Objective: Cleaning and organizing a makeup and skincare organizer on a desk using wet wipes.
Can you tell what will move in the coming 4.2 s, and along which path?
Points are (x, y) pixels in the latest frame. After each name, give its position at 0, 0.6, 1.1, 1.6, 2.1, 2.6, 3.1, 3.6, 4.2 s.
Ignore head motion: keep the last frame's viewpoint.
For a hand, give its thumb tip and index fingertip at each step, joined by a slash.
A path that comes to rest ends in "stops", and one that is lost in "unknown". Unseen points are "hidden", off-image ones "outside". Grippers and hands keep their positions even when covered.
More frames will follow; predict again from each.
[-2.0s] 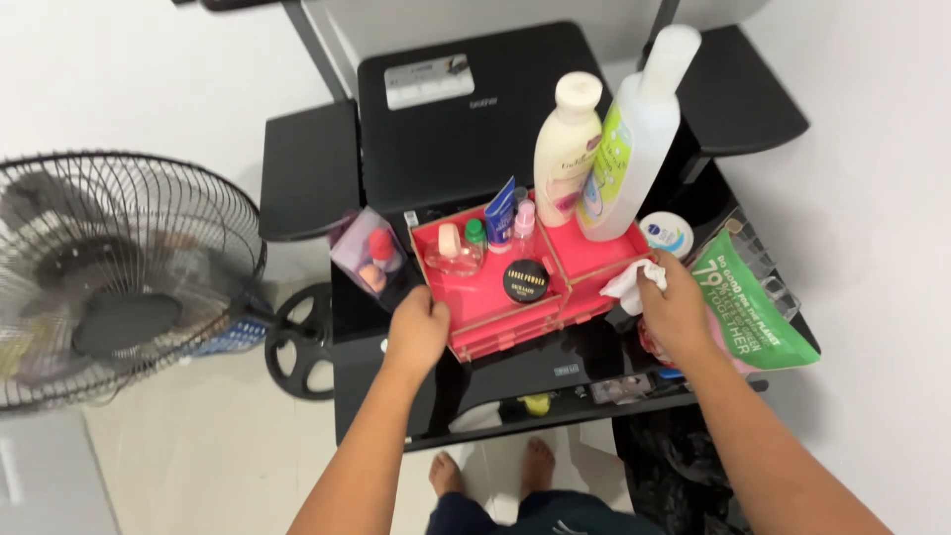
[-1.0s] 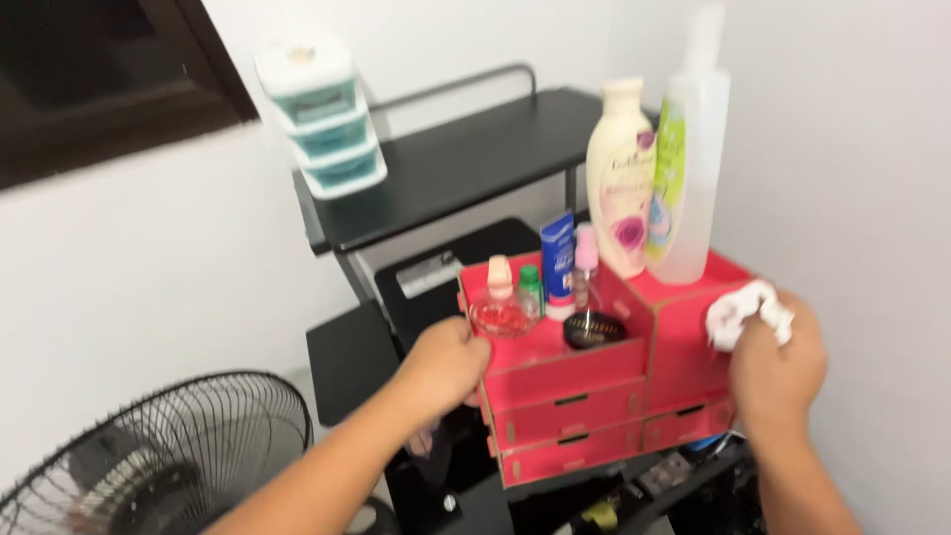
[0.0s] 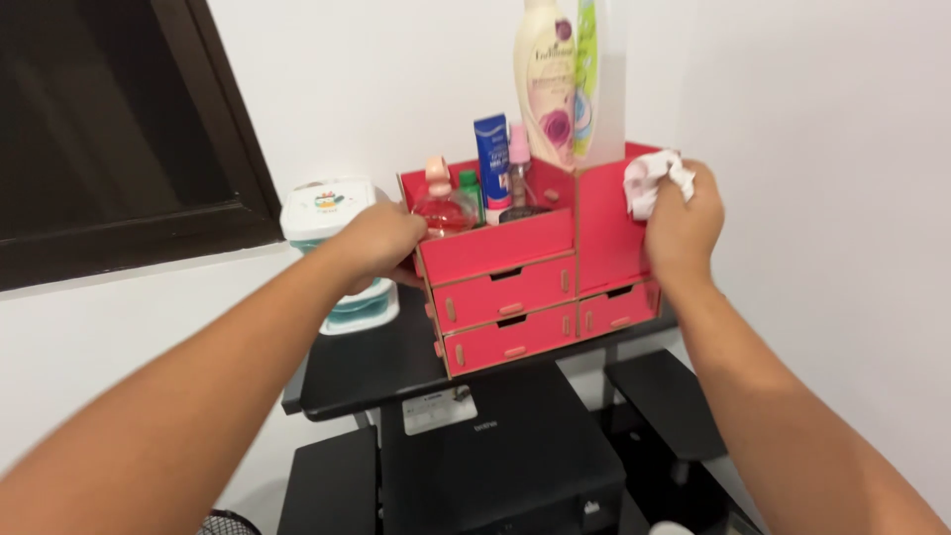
red drawer organizer with toiletries: (538, 265) (528, 204) (527, 193) (524, 137) stops
crumpled white wet wipe: (655, 181) (603, 163) (595, 159) (597, 133) (546, 155) (602, 180) (584, 255) (588, 249) (581, 225)
purple box of makeup sponges: hidden hidden hidden hidden (401, 527) (477, 156) (545, 203) (549, 218) (552, 210)
tall translucent bottle with green label: (600, 77) (567, 62) (560, 60) (553, 43) stops
left hand: (425, 228)/(436, 235) (426, 198)/(425, 199) (432, 177)/(428, 174) (404, 505)/(403, 502) outside/(386, 498) (451, 189)/(447, 133) (562, 125)/(533, 135) (532, 208)/(530, 196) (513, 200)/(507, 206)
right hand: (673, 177)/(663, 168) (616, 155)/(611, 151) (605, 152)/(603, 151) (610, 128)/(608, 102) (567, 151)/(564, 132) (583, 172)/(546, 144) (554, 256)/(545, 225) (566, 244)/(579, 200) (568, 204)/(555, 190)

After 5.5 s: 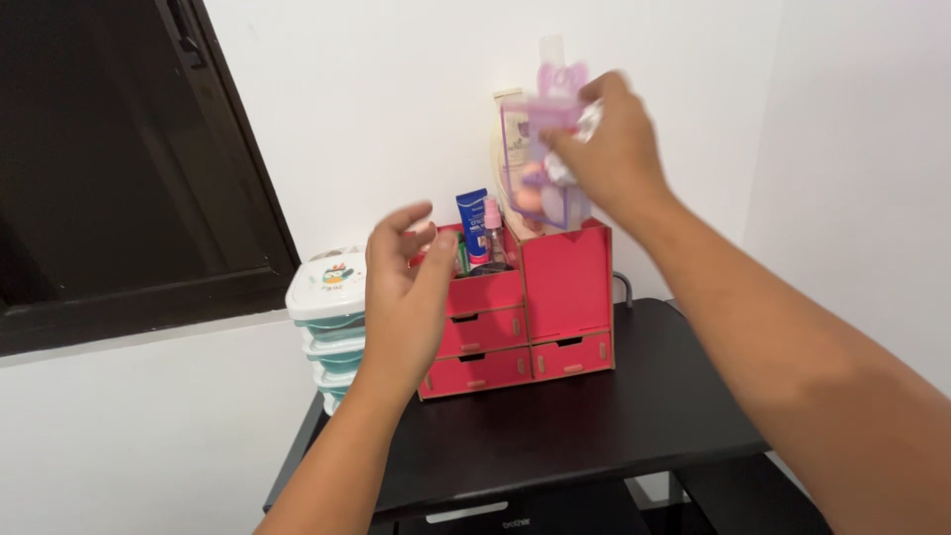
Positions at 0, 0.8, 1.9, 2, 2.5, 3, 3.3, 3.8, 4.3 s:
crumpled white wet wipe: (576, 141) (553, 166) (611, 178) (606, 179) (581, 185) (589, 168) (596, 169) (539, 200) (536, 207)
purple box of makeup sponges: (544, 160) (544, 170) (561, 179) (555, 180) (499, 136) (527, 177) (535, 175) (528, 164) (527, 168)
tall translucent bottle with green label: (553, 59) (553, 59) (553, 59) (553, 59) (559, 131) (557, 108) (534, 91) stops
left hand: (447, 237)/(420, 205) (466, 304)/(460, 289) (544, 227)/(505, 173) (545, 233)/(505, 180) (503, 197)/(465, 161) (524, 225)/(484, 185) (528, 221)/(498, 178) (502, 196)/(492, 184) (534, 240)/(514, 234)
right hand: (551, 132)/(590, 94) (530, 171)/(568, 110) (583, 178)/(595, 124) (579, 177)/(588, 122) (542, 198)/(577, 158) (561, 166)/(573, 160) (579, 126)/(578, 132) (505, 169)/(557, 157) (501, 180)/(555, 155)

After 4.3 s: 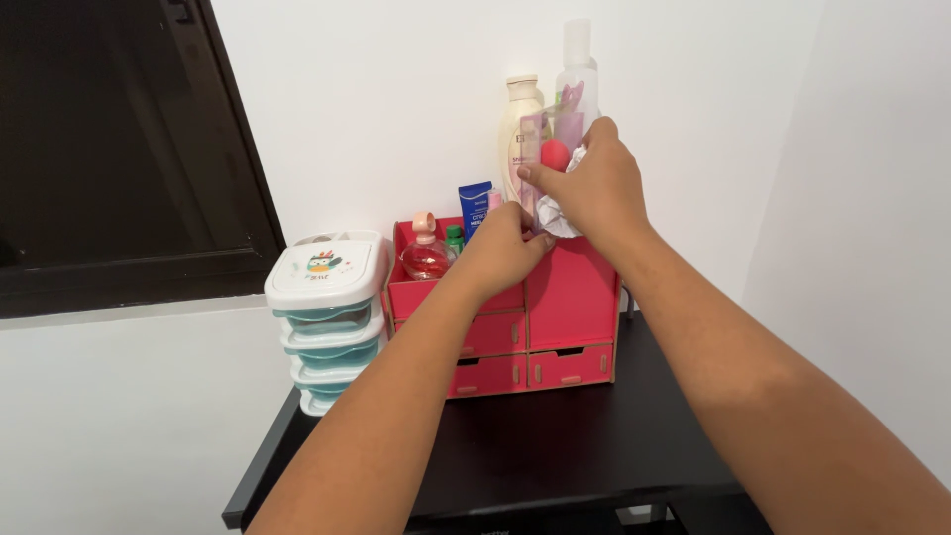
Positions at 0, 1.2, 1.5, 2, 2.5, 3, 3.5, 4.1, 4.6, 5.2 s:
crumpled white wet wipe: (559, 205) outside outside outside outside outside outside outside outside outside
left hand: (552, 240)/(529, 231) outside/(706, 520) outside outside outside outside outside outside outside outside
right hand: (523, 172)/(584, 148) outside outside outside outside outside outside outside outside outside

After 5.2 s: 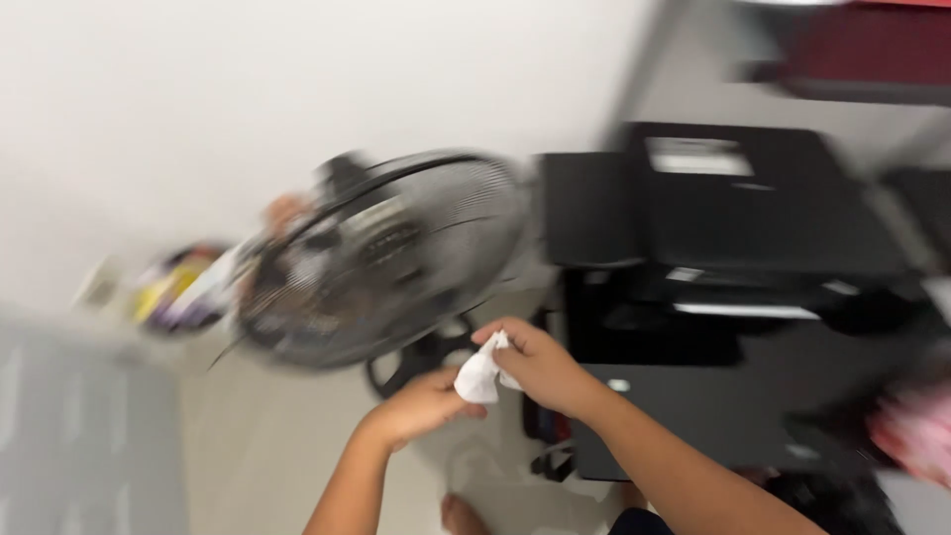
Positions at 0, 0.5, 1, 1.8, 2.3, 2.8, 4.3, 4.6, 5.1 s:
crumpled white wet wipe: (483, 372) outside outside (909, 432) outside hidden outside outside outside
green and pink refill pouch: (914, 428) (914, 428) outside outside outside outside hidden hidden hidden
clear grid organizer with lipsticks: outside outside outside outside outside outside outside (898, 442) (889, 446)
narrow empty clear grid organizer: outside outside outside outside hidden hidden (924, 501) (873, 513) outside
left hand: (479, 400)/(485, 394) (928, 422)/(906, 404) outside outside outside outside outside (910, 481)/(835, 451) (885, 462)/(853, 442)
right hand: (496, 355)/(477, 344) outside outside (948, 413)/(927, 381) outside outside outside outside outside

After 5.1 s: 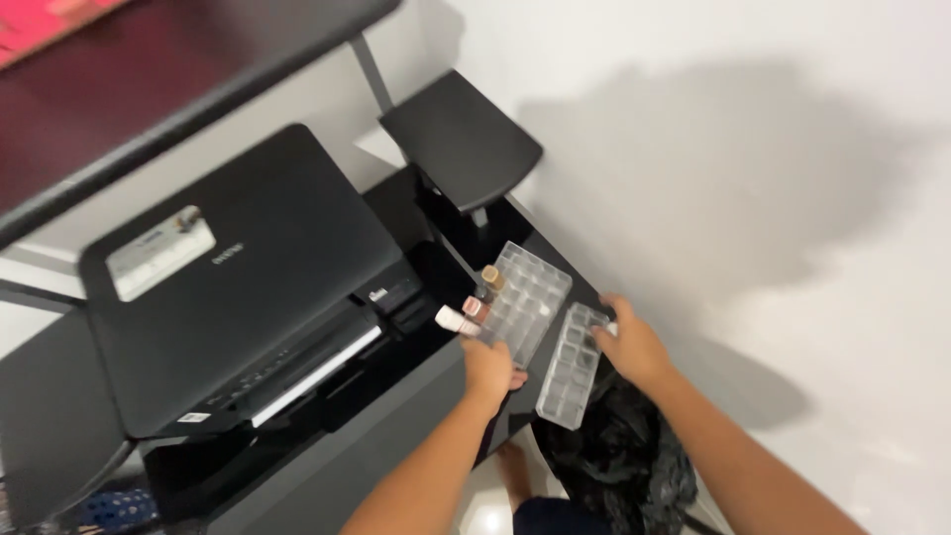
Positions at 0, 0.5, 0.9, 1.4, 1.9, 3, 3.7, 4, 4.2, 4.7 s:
crumpled white wet wipe: (609, 328) (579, 335) (636, 184) (439, 63) (404, 78) (522, 184) (537, 161) (502, 169) (480, 174) (515, 205)
clear grid organizer with lipsticks: (520, 305) (450, 273) outside outside outside outside stops
narrow empty clear grid organizer: (572, 366) (555, 343) (562, 199) outside (295, 8) outside stops
left hand: (501, 343)/(487, 335) (365, 322)/(387, 290) outside/(162, 62) outside outside (364, 384)/(361, 376) (455, 220)/(453, 219) (453, 205)/(452, 204) (446, 213)/(445, 210) (448, 218)/(450, 216)
right hand: (592, 338)/(604, 296) (562, 350)/(573, 322) (584, 187)/(610, 178) outside outside (523, 215)/(508, 194) (526, 187)/(509, 167) (466, 117)/(458, 102) (496, 192)/(475, 181) (485, 114)/(484, 98)

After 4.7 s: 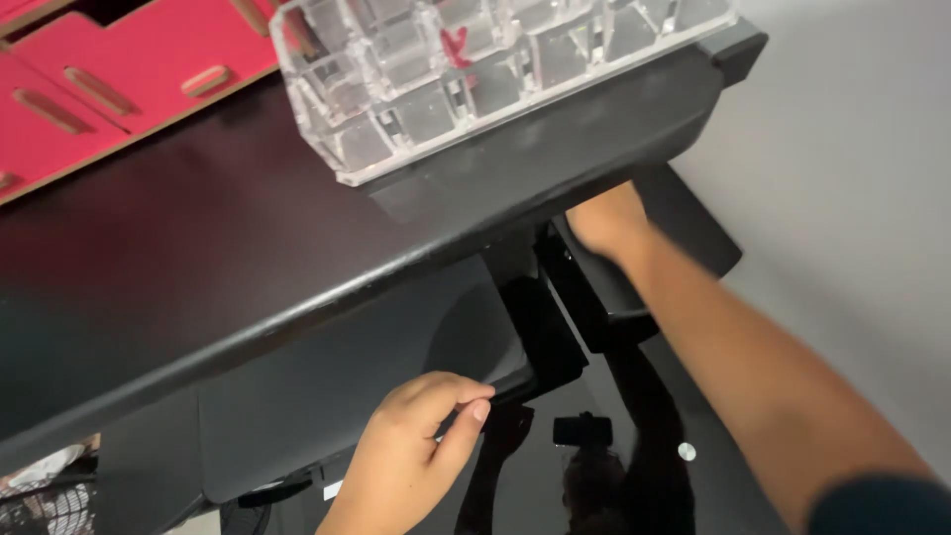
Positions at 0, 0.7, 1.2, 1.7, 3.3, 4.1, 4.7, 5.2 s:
crumpled white wet wipe: (582, 306) (632, 365) (663, 406) hidden outside outside outside outside
pink and white paper towel pack: hidden hidden hidden hidden outside outside outside (668, 394)
left hand: (484, 406)/(487, 394) (443, 498)/(445, 484) (596, 527)/(591, 501) (568, 512)/(555, 509) outside outside outside (669, 437)/(682, 421)
right hand: (568, 177)/(570, 148) (621, 422)/(619, 378) (661, 441)/(665, 404) (504, 282)/(495, 263) outside outside outside outside

